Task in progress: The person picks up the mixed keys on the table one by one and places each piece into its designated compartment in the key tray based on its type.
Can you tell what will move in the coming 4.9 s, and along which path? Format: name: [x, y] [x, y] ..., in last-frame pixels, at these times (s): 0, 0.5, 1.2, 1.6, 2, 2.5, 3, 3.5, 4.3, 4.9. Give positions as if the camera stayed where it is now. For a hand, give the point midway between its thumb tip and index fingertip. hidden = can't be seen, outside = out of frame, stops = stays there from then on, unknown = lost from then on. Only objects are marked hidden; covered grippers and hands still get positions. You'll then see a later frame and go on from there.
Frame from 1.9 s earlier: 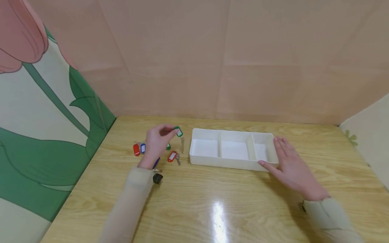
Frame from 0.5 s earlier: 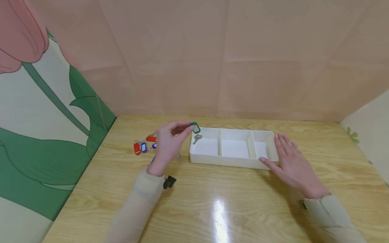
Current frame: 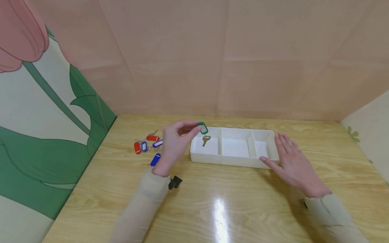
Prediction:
key with green tag: [204, 131] [211, 135] [219, 137] [224, 139] [229, 141] [236, 140] [246, 134] [254, 129] [264, 129] [266, 133]
left hand: [208, 125] [216, 130] [224, 132] [229, 135] [233, 136] [241, 135] [251, 129] [258, 124] [269, 123] [271, 128]

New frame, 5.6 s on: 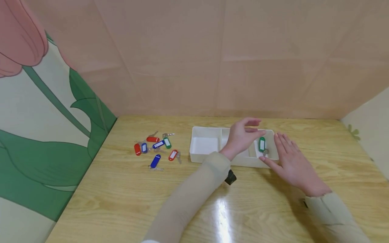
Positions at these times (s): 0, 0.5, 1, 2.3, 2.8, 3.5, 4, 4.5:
left hand: [271, 126] [273, 126] [273, 126] [269, 126] [265, 129] [256, 132] [252, 132] [250, 134]

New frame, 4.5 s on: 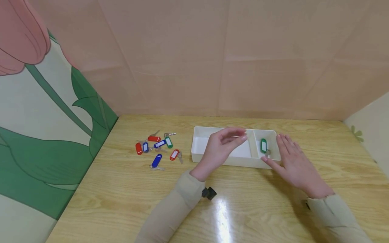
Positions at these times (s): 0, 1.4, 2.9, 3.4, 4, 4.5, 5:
left hand: [253, 135] [236, 134] [208, 133] [201, 134] [190, 133] [182, 127] [177, 119]

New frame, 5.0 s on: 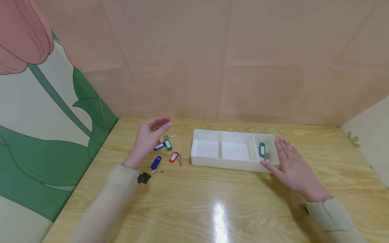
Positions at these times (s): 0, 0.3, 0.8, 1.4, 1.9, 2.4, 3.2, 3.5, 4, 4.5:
left hand: [178, 121] [177, 117] [176, 112] [175, 123] [176, 131] [174, 139] [176, 144] [175, 144] [174, 140] [173, 149]

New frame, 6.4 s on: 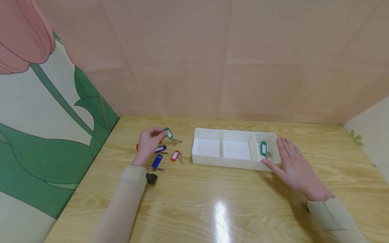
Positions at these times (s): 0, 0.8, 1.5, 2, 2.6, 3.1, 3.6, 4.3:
key with green tag: [170, 134] [172, 133] [173, 132] [175, 131] [175, 132] [177, 132] [178, 132] [182, 133]
left hand: [174, 131] [175, 129] [176, 128] [177, 127] [178, 127] [180, 126] [182, 126] [185, 127]

